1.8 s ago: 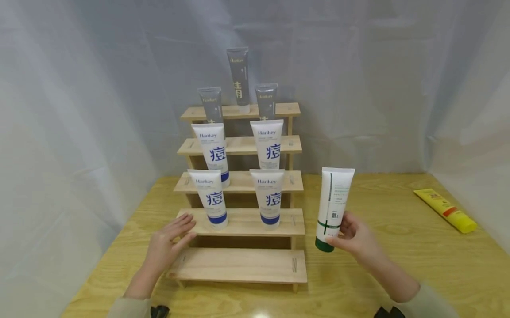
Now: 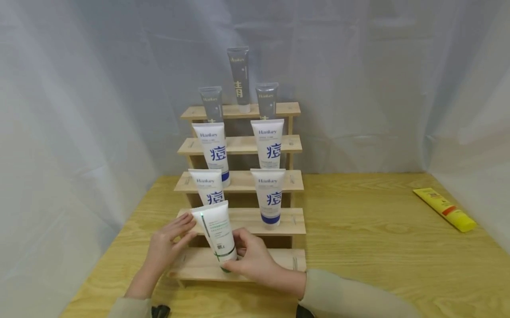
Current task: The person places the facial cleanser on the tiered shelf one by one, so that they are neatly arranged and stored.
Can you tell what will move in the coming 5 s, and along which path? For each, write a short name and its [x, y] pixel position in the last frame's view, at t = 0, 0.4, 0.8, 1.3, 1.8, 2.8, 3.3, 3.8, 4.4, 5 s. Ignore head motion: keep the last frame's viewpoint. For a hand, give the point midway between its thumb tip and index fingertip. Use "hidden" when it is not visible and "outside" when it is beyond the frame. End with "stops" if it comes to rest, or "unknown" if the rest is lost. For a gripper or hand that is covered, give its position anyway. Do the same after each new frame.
white tube with green cap: [218, 233] [206, 240] [208, 239] [210, 242] stops
right hand: [219, 248] [207, 249] [207, 251] [208, 251] [212, 251] [213, 250] [241, 247] [283, 236] [329, 212] [368, 199]

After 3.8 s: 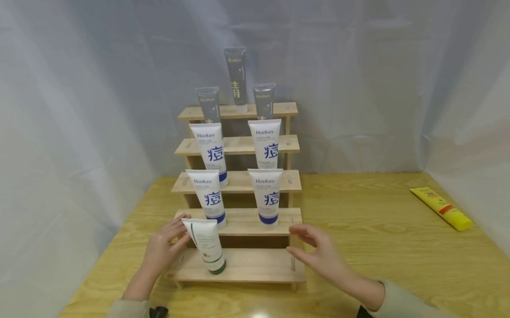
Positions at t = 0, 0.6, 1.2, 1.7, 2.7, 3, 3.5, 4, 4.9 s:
yellow cleanser tube: [441, 208] [441, 208] [441, 208] [441, 208] [441, 208] [438, 202] [437, 202] [438, 204] [417, 210]
right hand: [281, 236] [327, 212] [366, 198] [393, 194] [430, 200] [428, 202] [422, 206] [421, 207] [399, 216]

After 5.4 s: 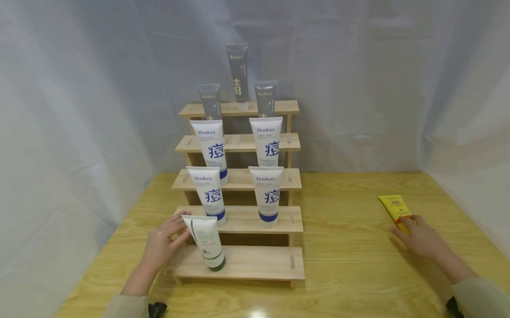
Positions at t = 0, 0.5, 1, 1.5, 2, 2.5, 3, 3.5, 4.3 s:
yellow cleanser tube: [400, 215] [402, 218] [399, 217] [396, 216] [392, 213] [366, 211] [332, 221] [292, 234] [268, 244]
right hand: [384, 221] [398, 210] unknown

